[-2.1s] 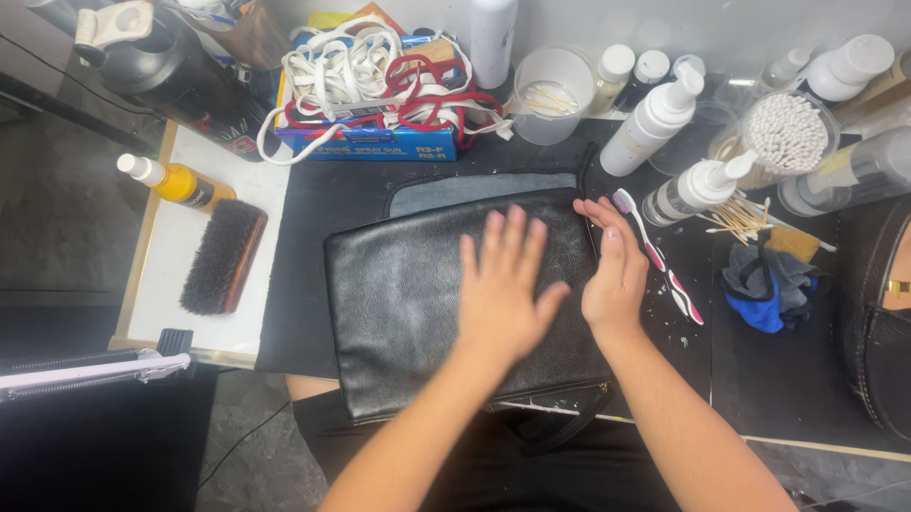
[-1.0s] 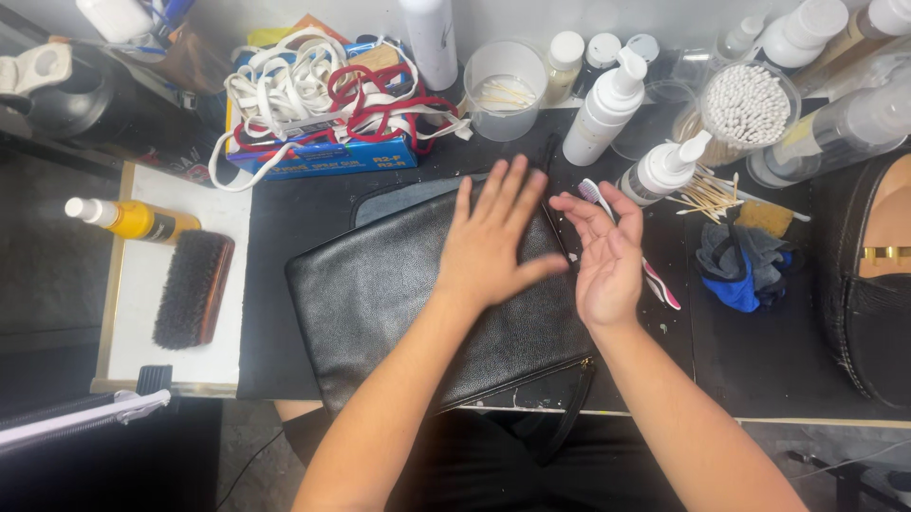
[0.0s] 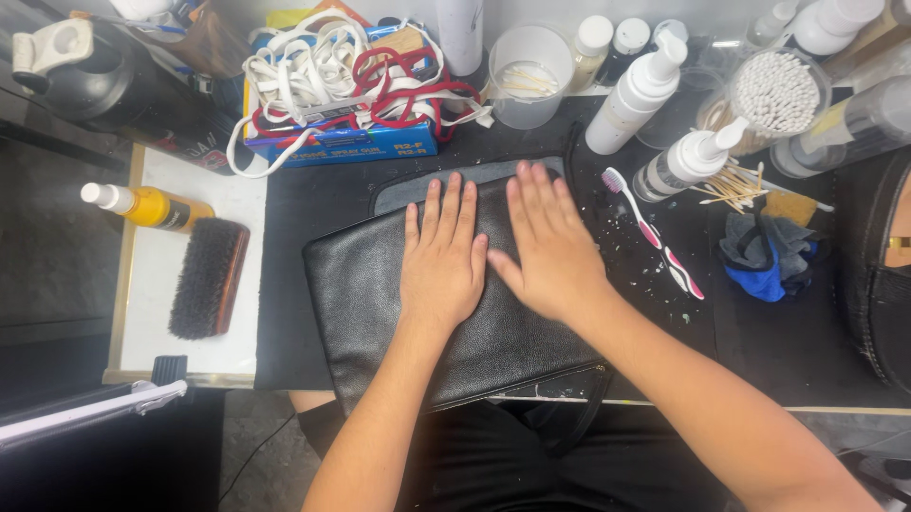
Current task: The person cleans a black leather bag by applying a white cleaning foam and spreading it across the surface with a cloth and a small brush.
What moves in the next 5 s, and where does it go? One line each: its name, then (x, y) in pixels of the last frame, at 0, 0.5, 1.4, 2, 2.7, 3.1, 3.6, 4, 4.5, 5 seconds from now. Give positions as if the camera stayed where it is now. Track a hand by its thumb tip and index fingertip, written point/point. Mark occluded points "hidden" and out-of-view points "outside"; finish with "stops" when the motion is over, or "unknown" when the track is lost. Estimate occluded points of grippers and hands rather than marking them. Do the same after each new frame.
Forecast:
black leather Balenciaga pouch: (453, 289) (453, 289) (453, 289) (453, 296) (461, 290) (445, 295) (467, 288) (466, 292) (480, 297) (473, 291)
left hand: (484, 238)/(469, 184) (486, 238)/(470, 182) (520, 326)/(458, 270) (312, 388)/(334, 346) (334, 366)/(309, 352) (209, 332)/(193, 300) (347, 261)/(310, 231) (505, 333)/(475, 274) (577, 226)/(568, 205) (394, 278)/(337, 243)
right hand: (491, 254)/(518, 180) (503, 248)/(532, 176) (511, 256)/(528, 193) (567, 274)/(547, 232) (621, 299)/(619, 265) (690, 219)/(703, 202) (587, 251)/(598, 203) (596, 282)/(595, 257) (624, 305)/(620, 266) (625, 325)/(638, 286)

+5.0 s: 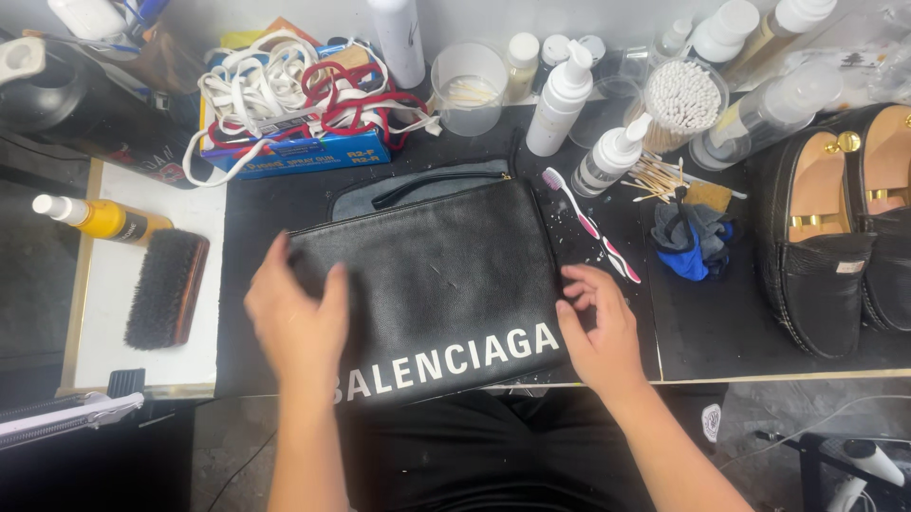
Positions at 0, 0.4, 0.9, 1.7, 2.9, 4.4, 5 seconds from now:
black leather Balenciaga pouch: (424, 287) (417, 294) (377, 266) (394, 267) stops
foam pump bottle with dark label: (608, 159) (608, 159) (608, 159) (608, 159) (608, 159) (516, 198) (510, 202)
left hand: (339, 274)/(281, 242) (321, 319)/(289, 300) (261, 290)/(249, 276) (446, 281)/(414, 226) (467, 140)/(471, 129) (464, 247)/(450, 213) (461, 247)/(448, 215)
right hand: (561, 305)/(568, 268) (554, 327)/(564, 274) (516, 305)/(522, 265) (504, 319)/(498, 286) (516, 320)/(511, 305) (516, 219)/(464, 156) (512, 222)/(464, 170)

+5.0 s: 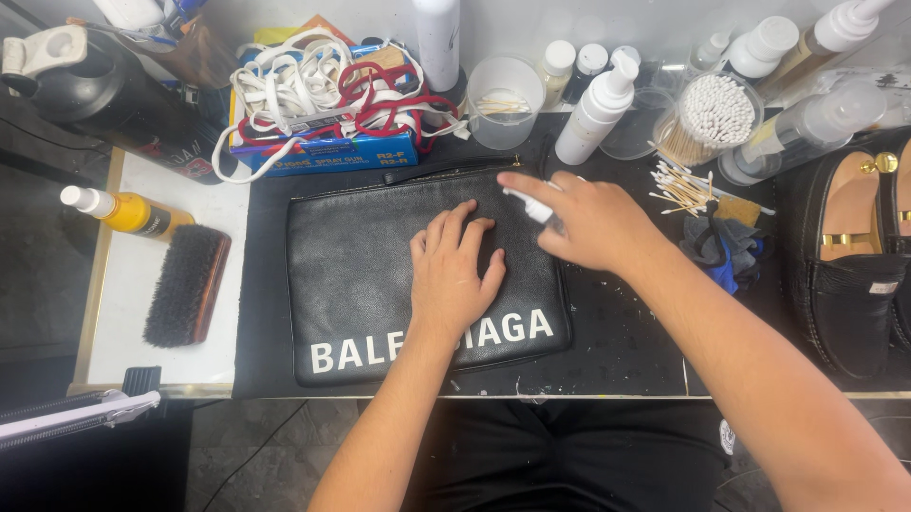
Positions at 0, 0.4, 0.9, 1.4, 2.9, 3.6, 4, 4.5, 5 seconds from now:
foam pump bottle with dark label: (545, 213) (555, 241) (561, 272) (570, 311) (535, 203) (523, 199) (522, 233) (528, 264) (526, 280)
left hand: (500, 256)/(489, 223) (487, 257)/(482, 219) (486, 258)/(482, 224) (483, 259)/(481, 225) (435, 268)/(427, 235) stops
right hand: (552, 234)/(508, 180) (559, 260)/(521, 217) (573, 294)/(529, 256) (585, 333)/(534, 297) (541, 228)/(487, 174) (530, 223)/(479, 171) (532, 253)/(485, 214) (538, 285)/(485, 245) (540, 297)/(477, 264)

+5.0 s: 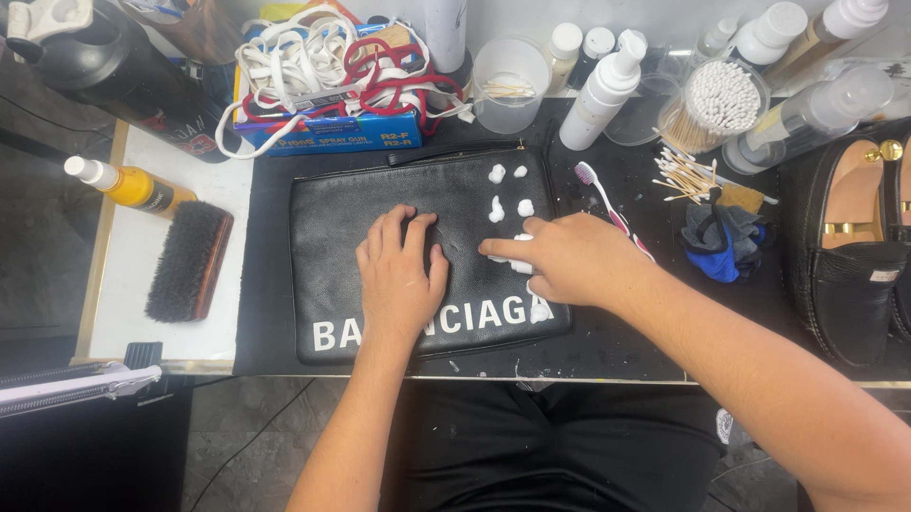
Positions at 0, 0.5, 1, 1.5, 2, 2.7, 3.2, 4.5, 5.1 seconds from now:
foam pump bottle with dark label: (528, 266) (528, 253) (493, 276) (486, 261) (490, 268) (484, 289) (483, 317) (465, 196) (461, 192)
left hand: (437, 251)/(430, 216) (425, 252)/(422, 230) (485, 262)/(486, 242) (497, 275)/(513, 218) (503, 285)/(521, 227) (505, 305)/(516, 272) (503, 355)/(519, 302) (478, 214)/(494, 154) (471, 203)/(474, 165)
right hand: (542, 281)/(479, 247) (541, 285)/(493, 191) (507, 332)/(531, 219) (597, 244)/(595, 196) (596, 252)/(595, 208) (596, 252)/(591, 210) (597, 252)/(588, 213) stops

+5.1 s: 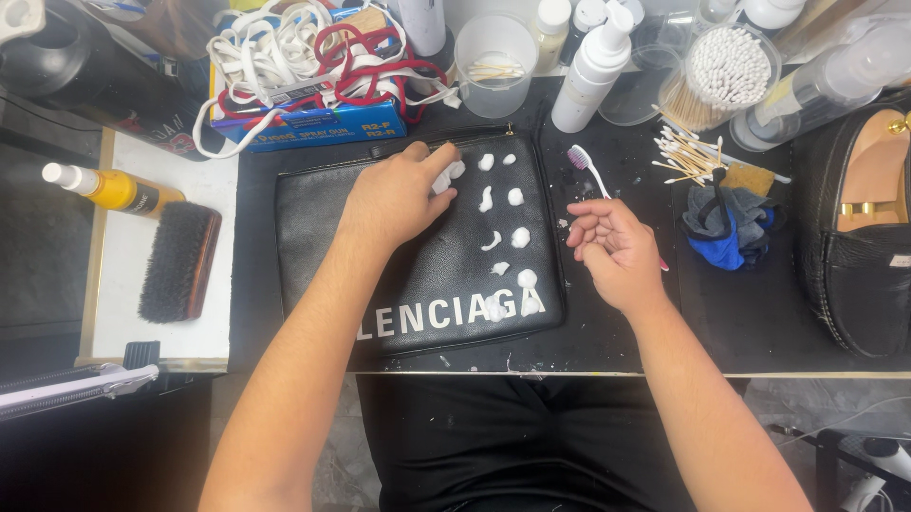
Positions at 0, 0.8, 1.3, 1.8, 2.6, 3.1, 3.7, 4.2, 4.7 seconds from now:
foam pump bottle with dark label: (438, 185) (437, 227) (435, 265) (436, 310) (437, 339) (425, 303) (404, 236) (403, 190) (404, 193)
left hand: (450, 196)/(451, 157) (451, 237)/(461, 201) (449, 284)/(473, 245) (451, 330)/(480, 286) (448, 359)/(481, 322) (441, 325)/(467, 282) (426, 253)/(428, 186) (422, 203)/(430, 160) (418, 209)/(423, 157)
right hand: (590, 244)/(574, 210) (590, 246)/(574, 217) (590, 248)/(571, 221) (589, 246)/(571, 222) stops

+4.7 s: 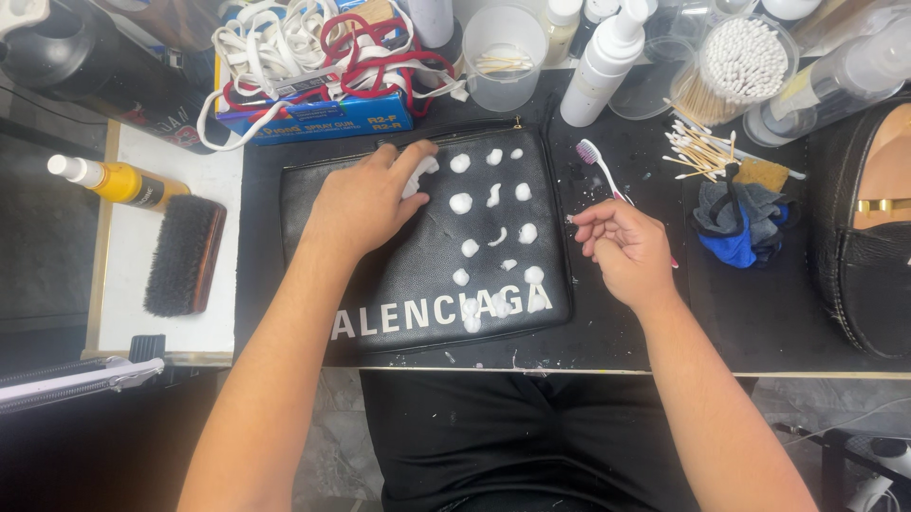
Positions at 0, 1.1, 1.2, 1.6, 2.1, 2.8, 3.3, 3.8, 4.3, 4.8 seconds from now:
foam pump bottle with dark label: (410, 183) (407, 220) (407, 219) (399, 238) (410, 263) (411, 260) (405, 291) (407, 291) (408, 294) (401, 300)
left hand: (424, 200)/(429, 147) (425, 237)/(433, 190) (428, 233)/(432, 194) (419, 257)/(424, 197) (429, 275)/(436, 241) (429, 272)/(434, 242) (421, 306)/(442, 260) (423, 306)/(437, 269) (423, 307)/(439, 273) (417, 319)/(442, 264)

